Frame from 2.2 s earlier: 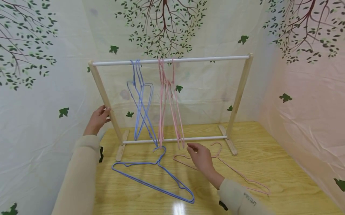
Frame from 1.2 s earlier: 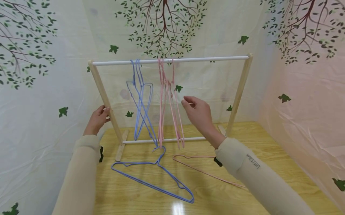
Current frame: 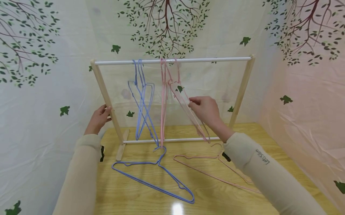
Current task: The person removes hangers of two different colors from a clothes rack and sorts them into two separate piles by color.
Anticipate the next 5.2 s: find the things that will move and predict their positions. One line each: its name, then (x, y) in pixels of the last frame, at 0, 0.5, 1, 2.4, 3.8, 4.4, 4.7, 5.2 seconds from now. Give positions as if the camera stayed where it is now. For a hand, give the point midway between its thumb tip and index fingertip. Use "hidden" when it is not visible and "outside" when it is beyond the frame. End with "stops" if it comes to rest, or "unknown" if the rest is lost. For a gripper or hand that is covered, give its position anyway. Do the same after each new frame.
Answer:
pink wire hanger: (188, 107) (194, 104) (195, 103) (205, 101) (217, 100) (227, 97) (229, 101) (229, 116)
right hand: (189, 100) (198, 100) (199, 98) (214, 100) (232, 101) (242, 99) (245, 102) (247, 122)

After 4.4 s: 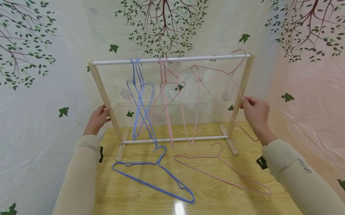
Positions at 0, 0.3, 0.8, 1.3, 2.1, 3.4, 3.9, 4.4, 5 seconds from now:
pink wire hanger: (226, 96) (229, 99) (227, 114) (226, 124) (223, 143) (231, 161) (225, 169) (220, 169) (221, 169)
right hand: (241, 97) (244, 101) (247, 121) (242, 134) (241, 145) (249, 161) (244, 167) (242, 165) (235, 143)

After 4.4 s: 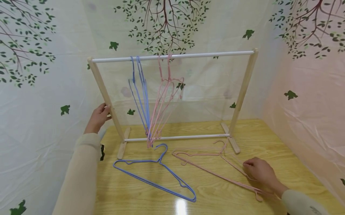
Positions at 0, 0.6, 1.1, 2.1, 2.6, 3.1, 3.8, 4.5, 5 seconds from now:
pink wire hanger: (165, 105) (165, 105) (165, 105) (165, 105) (167, 113) (185, 112) (196, 103) (194, 101) (196, 95)
right hand: (245, 163) (237, 141) (200, 107) (164, 94) (167, 97) (180, 95) (197, 92) (204, 93) (208, 88)

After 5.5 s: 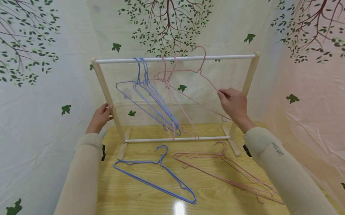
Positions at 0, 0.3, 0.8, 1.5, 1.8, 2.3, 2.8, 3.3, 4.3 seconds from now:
pink wire hanger: (199, 91) (205, 94) (216, 97) (225, 120) (229, 128) (233, 146) (234, 163) (229, 169) (215, 168)
right hand: (219, 91) (225, 95) (237, 99) (248, 122) (251, 132) (254, 148) (255, 166) (249, 168) (244, 157)

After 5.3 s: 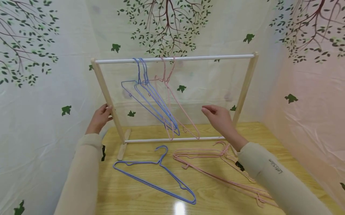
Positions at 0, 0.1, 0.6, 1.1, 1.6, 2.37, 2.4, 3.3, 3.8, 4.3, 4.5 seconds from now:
pink wire hanger: (175, 106) (175, 106) (175, 106) (176, 105) (179, 104) (178, 102) (178, 102) (187, 123) (196, 134) (199, 133) (199, 132)
right hand: (202, 109) (195, 106) (180, 107) (182, 105) (188, 103) (190, 105) (191, 105) (207, 129) (217, 141) (221, 139) (221, 138)

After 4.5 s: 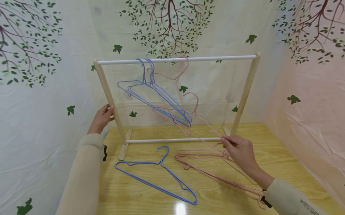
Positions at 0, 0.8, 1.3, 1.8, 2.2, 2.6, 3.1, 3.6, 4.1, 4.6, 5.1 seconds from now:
pink wire hanger: (199, 133) (198, 132) (203, 130) (194, 109) (192, 105) (187, 98) (173, 106) stops
pink wire hanger: (174, 100) (174, 100) (174, 100) (174, 100) (174, 100) (174, 100) (174, 100) (183, 103) (185, 93) (209, 90) (236, 102)
right hand: (222, 139) (221, 138) (225, 137) (218, 119) (215, 112) (199, 99) (193, 100) (185, 101) (190, 93) (208, 88) (225, 94)

